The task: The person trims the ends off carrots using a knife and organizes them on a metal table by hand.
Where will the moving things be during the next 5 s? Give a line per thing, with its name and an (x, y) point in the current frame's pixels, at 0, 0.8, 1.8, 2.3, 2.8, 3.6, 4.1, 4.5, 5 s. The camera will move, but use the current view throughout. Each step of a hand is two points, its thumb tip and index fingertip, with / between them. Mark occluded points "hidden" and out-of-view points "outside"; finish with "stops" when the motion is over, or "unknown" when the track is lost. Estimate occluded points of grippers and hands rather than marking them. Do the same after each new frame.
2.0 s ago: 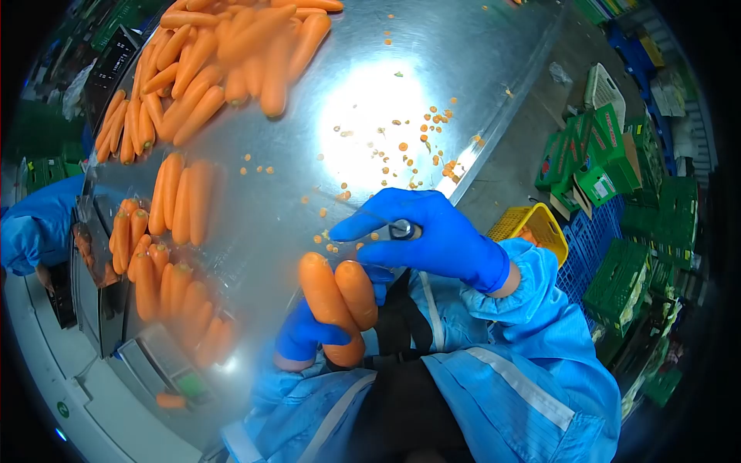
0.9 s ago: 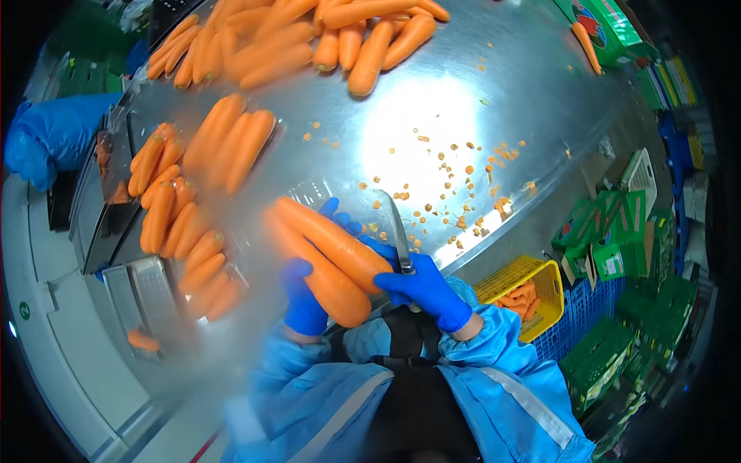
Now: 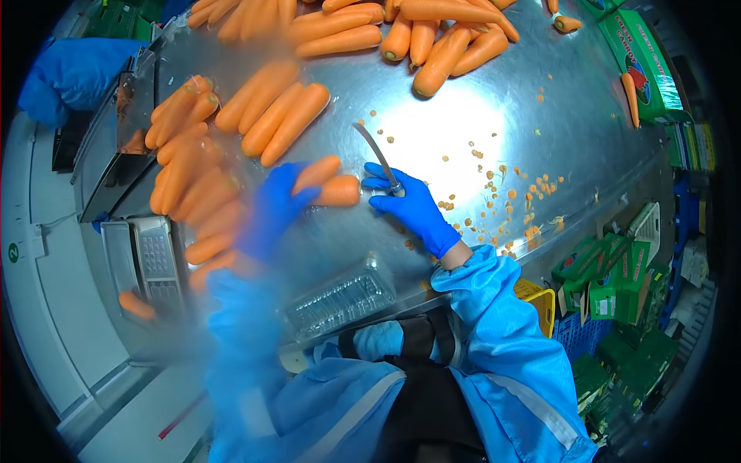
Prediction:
curved knife: (380, 160) (359, 176) (588, 281) (578, 280) (568, 279) (497, 250) (524, 247) (549, 263) (519, 293)
thick carrot: (326, 192) (327, 209) (554, 256) hidden hidden hidden hidden hidden hidden
tapered carrot: (310, 179) (302, 188) (328, 187) hidden hidden (308, 196) stops
large carrot: (441, 61) (441, 61) (441, 61) (441, 61) (437, 75) (431, 262) (445, 241) (503, 257) (517, 262)
left hand: (319, 191)/(309, 167) (308, 194)/(304, 181) (320, 210)/(319, 177) (383, 134)/(373, 103) (436, 96)/(420, 72) (427, 294)/(429, 251) (444, 288)/(428, 237) (469, 276)/(475, 250) (498, 282)/(493, 249)
right hand: (372, 201)/(369, 167) (366, 217)/(358, 168) (567, 292)/(560, 284) (550, 358)/(545, 358) (552, 288)/(552, 279) (510, 273)/(520, 262) (498, 271)/(486, 249) (524, 269)/(508, 227) (548, 271)/(533, 219)

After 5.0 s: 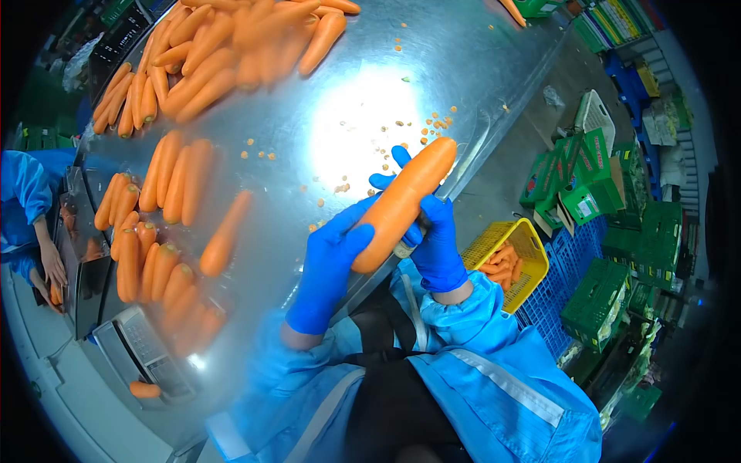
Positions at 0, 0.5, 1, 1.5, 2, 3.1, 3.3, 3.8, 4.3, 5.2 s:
curved knife: (415, 231) (418, 230) (330, 179) (269, 185) (235, 191) (355, 219) (354, 220) (353, 218) (356, 213) (357, 212)
tapered carrot: (226, 234) (226, 234) (226, 234) (226, 234) (221, 223) (192, 192) stops
large carrot: (404, 204) (406, 202) (292, 230) (260, 230) (244, 226) (207, 196) stops
clear plastic tray: (235, 238) (235, 238) (235, 238) (235, 238) (232, 227) (200, 196) stops
tray of two carrots: (198, 328) (198, 328) (198, 328) (198, 328) (198, 328) (198, 328) (198, 334) (201, 320) (180, 298) (178, 306)
left hand: (373, 230)/(372, 203) (327, 224)/(344, 220) (254, 226)/(286, 203) (178, 279)/(164, 271) (244, 247)/(205, 225) (213, 231)/(169, 206) (208, 308)/(160, 297) (223, 327)/(180, 317) (203, 303)/(160, 293) (152, 380)/(155, 377)
right hand: (423, 194)/(401, 155) (433, 185)/(396, 156) (302, 234)/(308, 192) (270, 234)/(266, 203) (250, 217)/(237, 188) (357, 250)/(354, 237) (356, 252)/(353, 238) (355, 251)/(350, 236) (358, 246)/(355, 234) (360, 244)/(357, 233)

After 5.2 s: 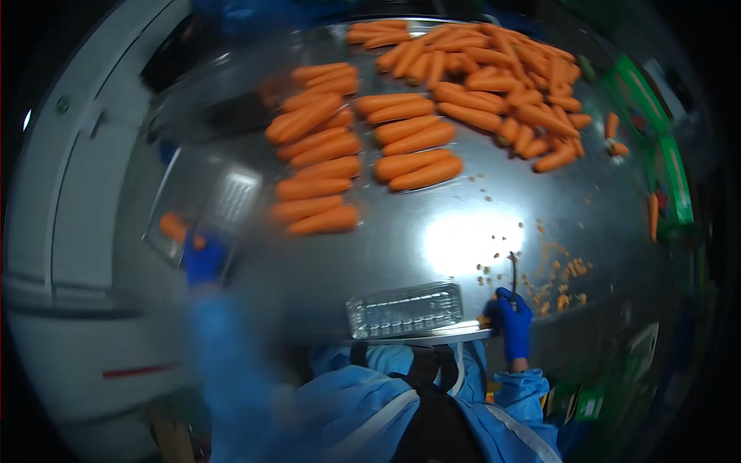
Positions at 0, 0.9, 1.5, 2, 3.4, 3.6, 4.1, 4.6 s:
curved knife: (514, 280) (543, 379) (546, 392) (519, 311) (563, 246) (565, 240) (575, 230) (591, 234)
small carrot: (182, 231) (543, 368) hidden hidden hidden hidden hidden hidden
long carrot: hidden hidden hidden hidden (520, 82) (526, 84) (522, 94) (599, 219)
clear plastic tray: (405, 310) (405, 310) (417, 315) (426, 311) (529, 202) stops
left hand: (196, 234)/(199, 235) (483, 351)/(496, 320) (402, 301)/(406, 286) (401, 295)/(406, 281) (509, 118)/(504, 106) (521, 98)/(515, 93) (497, 81)/(493, 87) (557, 245)/(552, 238)
right hand: (500, 301)/(500, 294) (536, 374)/(525, 364) (539, 385)/(539, 379) (501, 324)/(500, 311) (557, 257)/(552, 248) (562, 248)/(556, 241) (572, 237)/(565, 231) (577, 233)/(571, 229)

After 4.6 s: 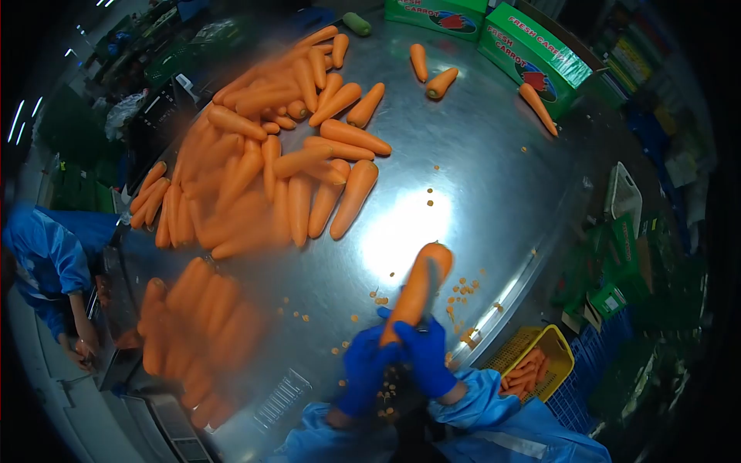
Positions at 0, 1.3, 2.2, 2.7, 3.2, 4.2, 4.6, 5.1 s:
curved knife: (430, 295) (412, 217) (361, 314) (443, 395) (374, 453) (382, 446) (386, 442) (371, 446)
long carrot: (416, 292) (245, 254) (363, 391) (370, 440) outside outside outside (360, 461)
slender carrot: (321, 170) (321, 170) (345, 338) (345, 396) (331, 418) (348, 430) (354, 437) (342, 413)
left hand: (388, 343)/(382, 330) (232, 261)/(233, 240) (368, 379)/(338, 327) (367, 430)/(356, 406) (359, 451)/(338, 434) outside/(363, 444) outside/(370, 449) (362, 449)/(366, 428)
right hand: (396, 328)/(398, 307) (409, 244)/(410, 215) (362, 363)/(366, 330) (417, 404)/(421, 391) (396, 446)/(393, 441) (406, 442)/(402, 436) (406, 437)/(401, 430) (375, 460)/(375, 439)

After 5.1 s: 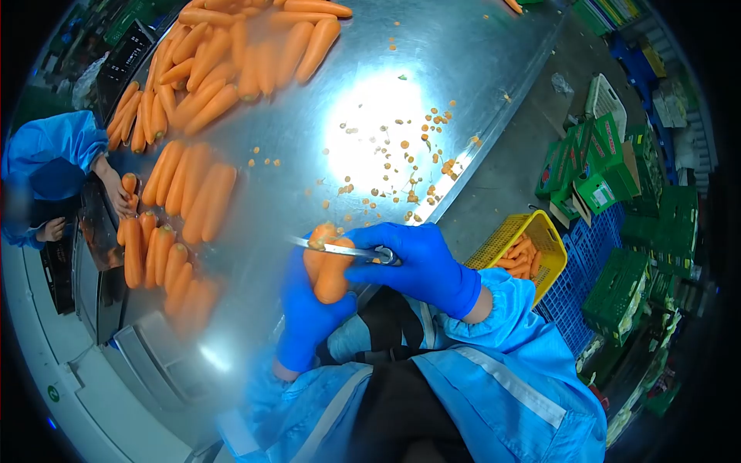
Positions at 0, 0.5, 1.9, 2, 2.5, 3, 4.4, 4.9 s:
curved knife: (347, 250) (397, 158) (477, 226) (470, 244) (393, 190) (413, 187) (316, 237) (320, 272)
long carrot: (335, 273) (329, 294) (267, 257) (248, 260) (247, 271) hidden (241, 285) (241, 285)
slender carrot: (318, 251) (349, 282) hidden hidden hidden hidden hidden hidden
plump carrot: (212, 110) (212, 110) (212, 110) (212, 110) (212, 110) (211, 108) (275, 270) (305, 293)
left hand: (344, 286)/(342, 244) (339, 311)/(348, 257) (282, 261)/(267, 234) (259, 277)/(239, 251) (251, 261)/(239, 242) (221, 118)/(211, 114) (292, 287)/(284, 268) (315, 316)/(303, 290)
right hand: (355, 275)/(351, 238) (373, 208)/(368, 186) (476, 252)/(483, 229) (457, 250)/(461, 226) (397, 210)/(398, 202) (402, 200)/(398, 199) (342, 248)/(327, 228) (345, 273)/(332, 254)

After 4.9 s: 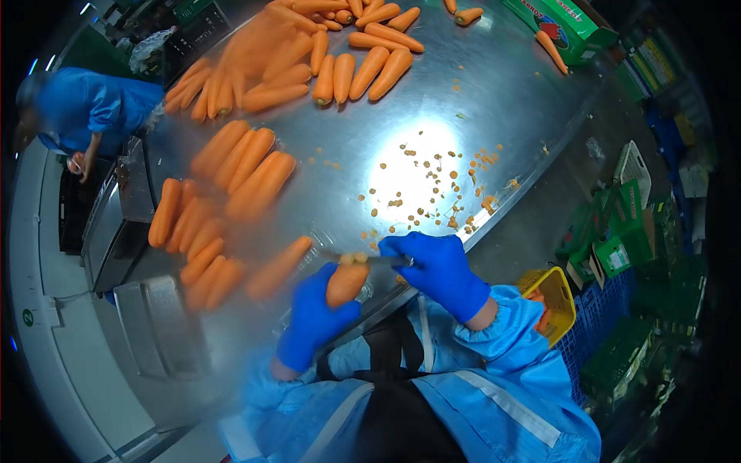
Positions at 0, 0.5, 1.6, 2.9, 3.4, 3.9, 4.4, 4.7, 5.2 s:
curved knife: (373, 259) (370, 258) (384, 219) (425, 232) (434, 236) (437, 239) (426, 233) stops
long carrot: (279, 267) (279, 267) (276, 268) (249, 316) (249, 316) (249, 316) (249, 316) (249, 316) (238, 297)
plump carrot: (346, 282) (303, 285) (299, 270) (261, 316) (261, 316) (261, 316) (261, 316) (261, 316) (252, 301)
clear plastic tray: (289, 272) (289, 272) (283, 273) (255, 316) (255, 316) (255, 316) (255, 316) (255, 316) (245, 298)
left hand: (354, 303)/(347, 277) (302, 299)/(309, 258) (306, 280)/(275, 245) (200, 299)/(175, 296) (149, 259)/(152, 253) (161, 225)/(156, 219) (155, 230)/(154, 223) (194, 272)/(168, 252) (250, 323)/(220, 302)
right hand: (395, 265)/(388, 244) (354, 293)/(349, 284) (373, 252)/(371, 237) (408, 260)/(405, 251) stops

